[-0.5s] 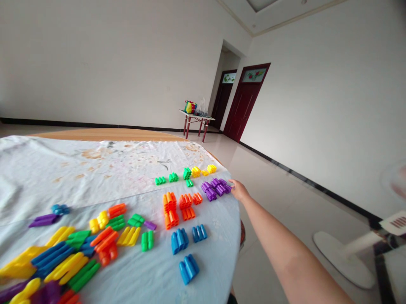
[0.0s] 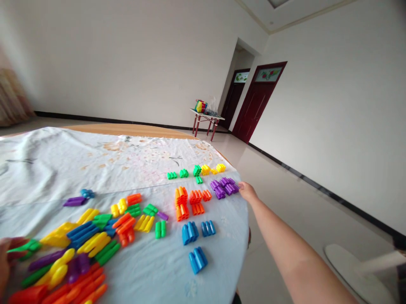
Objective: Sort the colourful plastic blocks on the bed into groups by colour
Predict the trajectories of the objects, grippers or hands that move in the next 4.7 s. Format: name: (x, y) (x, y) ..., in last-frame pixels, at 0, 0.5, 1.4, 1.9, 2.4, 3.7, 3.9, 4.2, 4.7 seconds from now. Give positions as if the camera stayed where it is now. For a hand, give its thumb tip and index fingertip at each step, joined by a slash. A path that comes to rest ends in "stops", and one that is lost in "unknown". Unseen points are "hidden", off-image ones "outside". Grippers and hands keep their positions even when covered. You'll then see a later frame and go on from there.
orange double block: (122, 222) (122, 222) (122, 222) (121, 245) (121, 234) (181, 214) stops
yellow triple block: (145, 223) (145, 223) (145, 223) (145, 223) (145, 223) (145, 223) (145, 223) (145, 223) (142, 233)
right hand: (238, 186)/(237, 182) (174, 207)/(165, 202) (126, 240)/(120, 231) (128, 249)/(110, 243) (125, 241)/(117, 228) (179, 216)/(174, 210) (148, 234)/(140, 215) (147, 238)/(144, 216) (154, 239)/(147, 218)

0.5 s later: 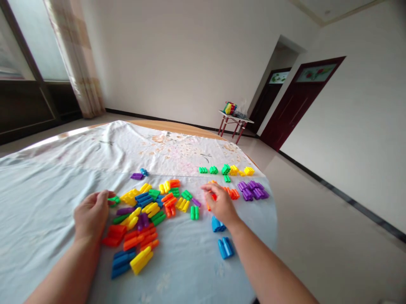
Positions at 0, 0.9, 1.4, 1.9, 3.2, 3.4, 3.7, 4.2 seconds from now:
orange double block: (168, 198) (168, 198) (167, 213) (169, 204) (212, 203) stops
right hand: (209, 193)/(203, 188) (173, 210)/(168, 202) (172, 218)/(161, 209) (173, 210)/(169, 199) (213, 203)/(209, 196) (188, 210)/(183, 194) (184, 214)/(182, 197) (190, 217)/(185, 199)

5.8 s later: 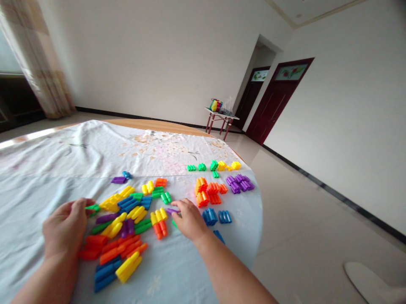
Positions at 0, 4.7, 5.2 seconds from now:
yellow triple block: (159, 216) (233, 165) (236, 165)
right hand: (174, 213)/(169, 205) (231, 164)/(232, 162) (236, 163)/(234, 156)

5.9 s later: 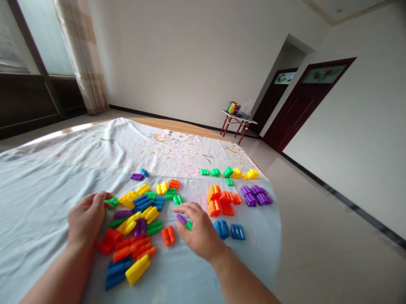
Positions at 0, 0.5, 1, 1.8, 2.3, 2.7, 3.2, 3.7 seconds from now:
long yellow double block: (138, 269) (138, 269) (137, 272) (159, 216) (155, 221) (154, 225) (163, 223) (170, 224)
purple double block: (140, 228) (140, 228) (152, 220) (170, 209) stops
left hand: (105, 196)/(110, 196) (109, 196)/(114, 197) (120, 196)/(123, 200) (131, 195)/(139, 192) (120, 195)/(124, 194) (120, 199)/(126, 197) stops
right hand: (179, 223)/(172, 213) (165, 239)/(162, 223) (140, 260)/(140, 232) (168, 229)/(163, 214) (167, 234)/(158, 226) (159, 236)/(155, 221) (166, 236)/(160, 216) (179, 234)/(165, 214)

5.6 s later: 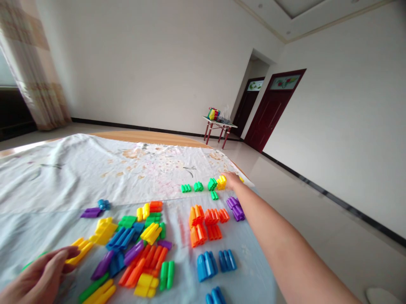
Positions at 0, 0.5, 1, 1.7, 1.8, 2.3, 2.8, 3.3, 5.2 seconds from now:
purple double block: (134, 253) (134, 253) (134, 253) (134, 253) (134, 253) (134, 253) (126, 269) (133, 287) (251, 195)
right hand: (225, 182)/(220, 176) (229, 181)/(222, 172) (232, 188)/(227, 183) (191, 197)/(182, 193) (168, 220)/(158, 215) (145, 252)/(140, 235) (134, 266)/(128, 266) (139, 268)/(134, 269) (246, 194)/(246, 190)

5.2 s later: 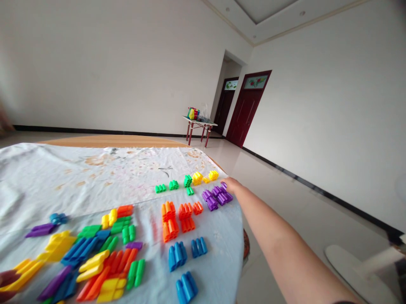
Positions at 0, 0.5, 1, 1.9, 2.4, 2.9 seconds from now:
long orange block: (93, 285) (93, 285) (93, 285) (93, 285) outside (88, 287)
yellow stepped block: hidden hidden (23, 278) (15, 284) (16, 284) (11, 287)
right hand: (221, 186)/(221, 183) (223, 184)/(222, 181) (158, 230)/(143, 228) outside outside outside/(81, 300)

